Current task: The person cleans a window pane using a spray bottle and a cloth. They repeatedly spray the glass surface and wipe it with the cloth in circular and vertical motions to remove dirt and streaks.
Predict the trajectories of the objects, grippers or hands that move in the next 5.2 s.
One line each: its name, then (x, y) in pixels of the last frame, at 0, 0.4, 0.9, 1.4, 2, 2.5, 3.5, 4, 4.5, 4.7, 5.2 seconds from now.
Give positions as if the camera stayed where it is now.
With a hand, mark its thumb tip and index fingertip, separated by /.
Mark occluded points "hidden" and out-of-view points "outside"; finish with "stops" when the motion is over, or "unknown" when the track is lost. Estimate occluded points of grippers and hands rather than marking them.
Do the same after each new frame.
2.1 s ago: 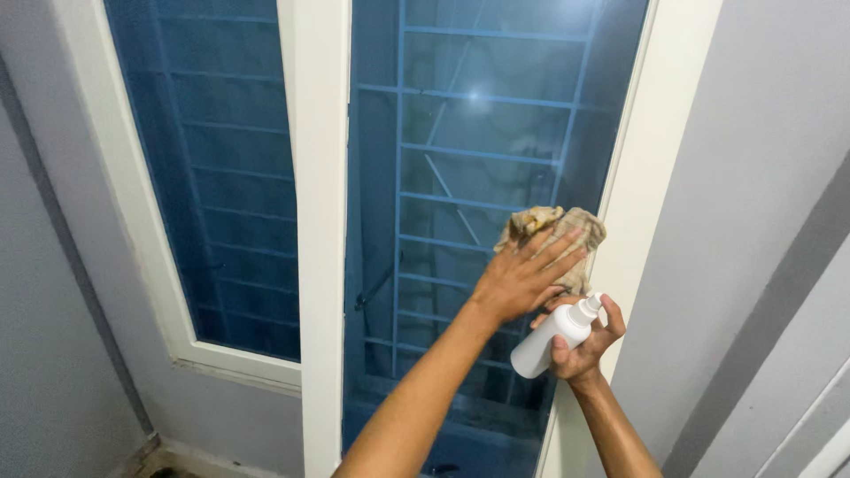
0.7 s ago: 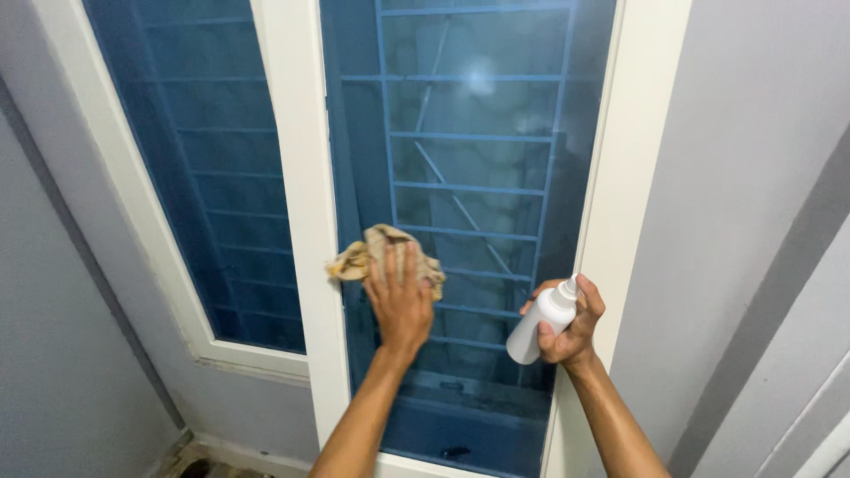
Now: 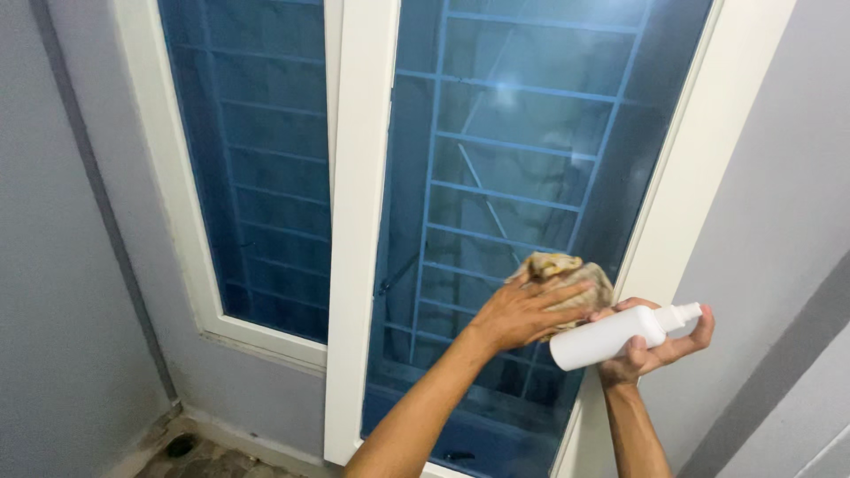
stained beige cloth: (563, 284) (396, 264) (571, 286) (393, 268) (557, 298) (393, 281) (390, 294) (533, 334) (431, 310) (389, 303) (538, 393)
left hand: (564, 333)/(590, 309) (425, 292)/(425, 253) (573, 337)/(601, 309) (422, 296)/(420, 255) (554, 345)/(582, 322) (421, 305)/(417, 267) (416, 327)/(418, 288) (532, 378)/(552, 354) (449, 347)/(462, 311) (414, 330)/(410, 290) (550, 435)/(570, 403)
right hand: (638, 325)/(700, 310) (608, 333)/(670, 308) (636, 333)/(694, 308) (612, 332)/(672, 305) (635, 332)/(689, 308) (613, 334)/(671, 307) (615, 333)/(671, 305) (621, 327)/(677, 292) stops

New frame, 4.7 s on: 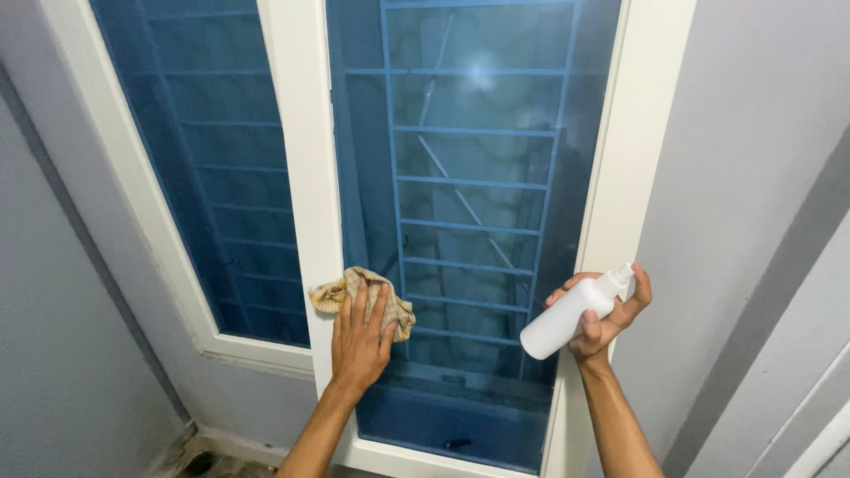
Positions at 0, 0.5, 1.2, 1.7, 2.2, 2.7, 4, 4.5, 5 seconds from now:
stained beige cloth: (365, 300) (524, 371) (376, 334) (508, 351) (364, 327) (534, 380) (408, 329) (476, 289) (364, 266)
left hand: (393, 323)/(384, 286) (539, 411)/(555, 378) (412, 340)/(383, 315) (525, 388)/(528, 353) (400, 346)/(376, 311) (560, 413)/(560, 376) (438, 351)/(425, 314) (502, 322)/(504, 280) (403, 289)/(392, 250)
right hand: (586, 305)/(636, 265) (587, 305)/(636, 262) (586, 302)/(635, 265) (584, 301)/(637, 266) (582, 304)/(632, 262) (586, 303)/(640, 267) (577, 305)/(629, 264) (570, 309)/(618, 270) (565, 310)/(611, 271)

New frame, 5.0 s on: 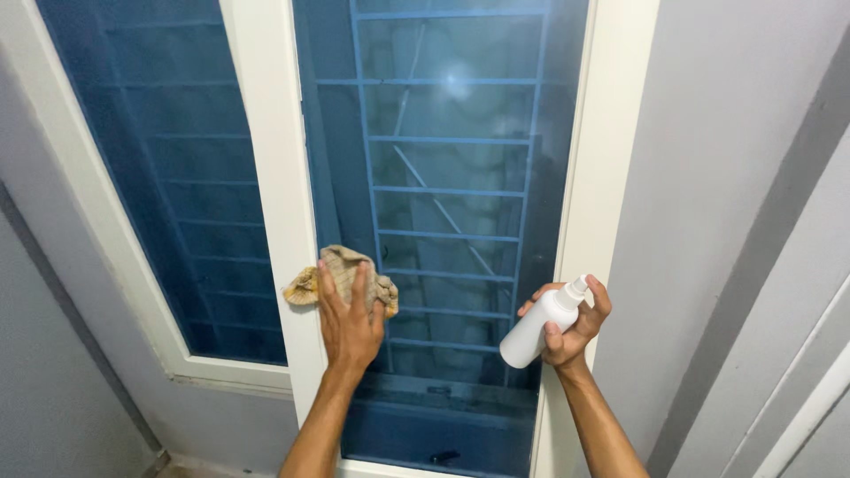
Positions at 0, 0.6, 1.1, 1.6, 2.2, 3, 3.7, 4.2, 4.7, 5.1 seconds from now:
stained beige cloth: (343, 281) (516, 254) (339, 253) (524, 231) (335, 221) (497, 192) (370, 190) (522, 185) (326, 189) (424, 151)
left hand: (384, 303)/(371, 264) (533, 299)/(550, 258) (374, 274)/(357, 232) (535, 277)/(555, 233) (373, 243)/(353, 199) (514, 231)/(525, 176) (408, 214)/(388, 168) (535, 230)/(550, 178) (362, 217)/(348, 169) (462, 184)/(451, 133)
right hand: (547, 318)/(590, 277) (548, 316)/(592, 273) (544, 316)/(586, 278) (545, 319)/(587, 277) (541, 318)/(582, 278) (540, 318)/(581, 276) (534, 323)/(574, 284) stops

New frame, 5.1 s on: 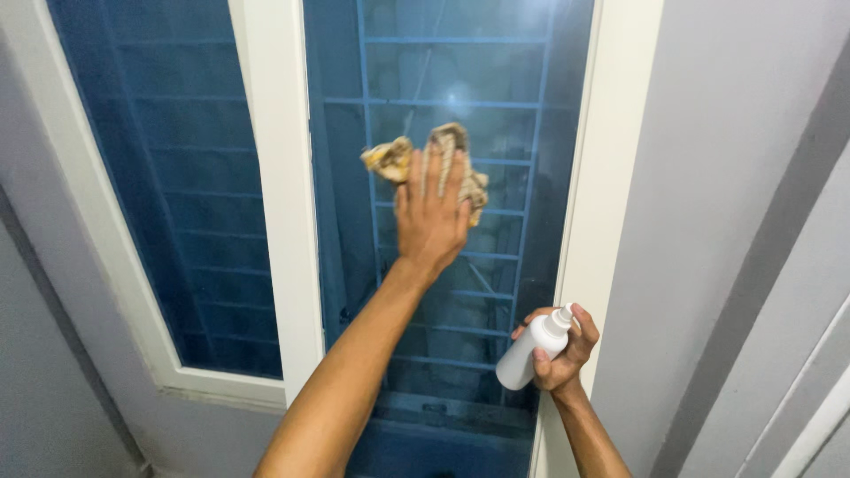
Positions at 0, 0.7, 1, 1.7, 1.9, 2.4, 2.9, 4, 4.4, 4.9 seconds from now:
stained beige cloth: (430, 170) (385, 172) (333, 193) (471, 159) (372, 164) (334, 188) (515, 104) (552, 116) (373, 54) (519, 82)
white spray bottle: (534, 349) (539, 319) (550, 225) (542, 228) (542, 226) (572, 219) (577, 230) stops
left hand: (467, 203)/(458, 153) (418, 207)/(413, 155) (368, 225)/(360, 174) (496, 199)/(499, 143) (400, 199)/(392, 146) (367, 214)/(353, 166) (550, 139)/(545, 82) (572, 153)/(578, 100) (409, 78)/(400, 23) (539, 117)/(537, 69)
right hand: (535, 343)/(577, 307) (539, 301)/(577, 256) (552, 209)/(590, 146) (542, 207)/(585, 145) (540, 209)/(581, 143) (565, 183)/(602, 132) (589, 206)/(641, 164) (582, 212)/(634, 157) stops

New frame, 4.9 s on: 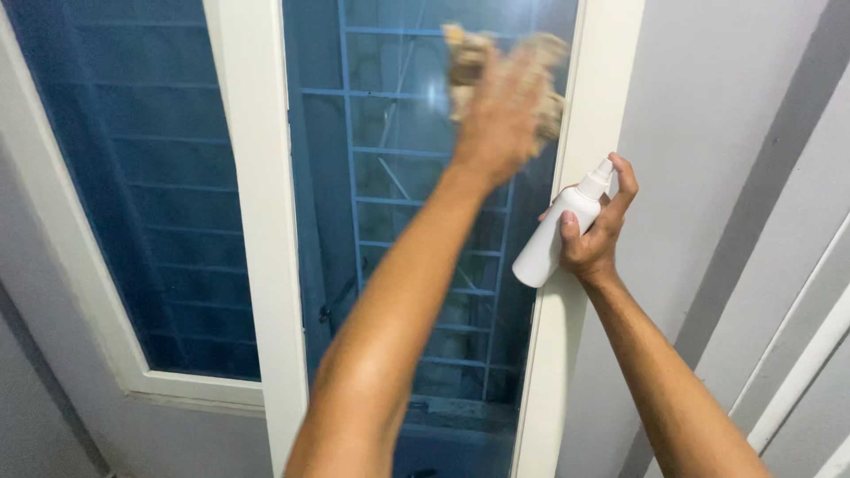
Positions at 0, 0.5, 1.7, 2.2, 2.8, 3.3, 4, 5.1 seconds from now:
stained beige cloth: (507, 82) (372, 117) (404, 135) (379, 131) (411, 149) (366, 161) (320, 149) (342, 152)
left hand: (527, 117)/(525, 69) (404, 150)/(398, 94) (431, 170)/(433, 116) (420, 152)/(403, 107) (431, 184)/(436, 134) (400, 185)/(390, 140) (356, 184)/(345, 131) (375, 187)/(369, 132)

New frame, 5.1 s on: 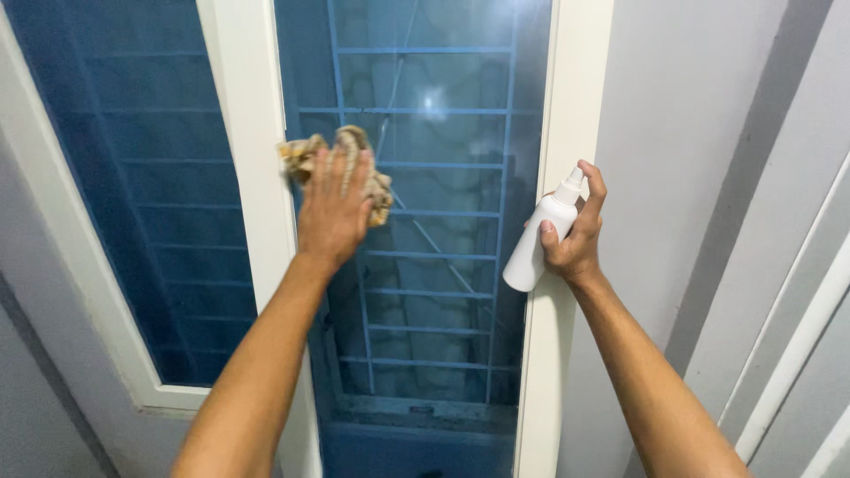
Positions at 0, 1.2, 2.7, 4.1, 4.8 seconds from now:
stained beige cloth: (337, 173) (314, 184) (314, 189) (415, 178) (322, 196)
left hand: (370, 204)/(361, 152) (349, 204)/(331, 157) (347, 212)/(334, 163) (441, 209)/(439, 165) (357, 223)/(349, 176)

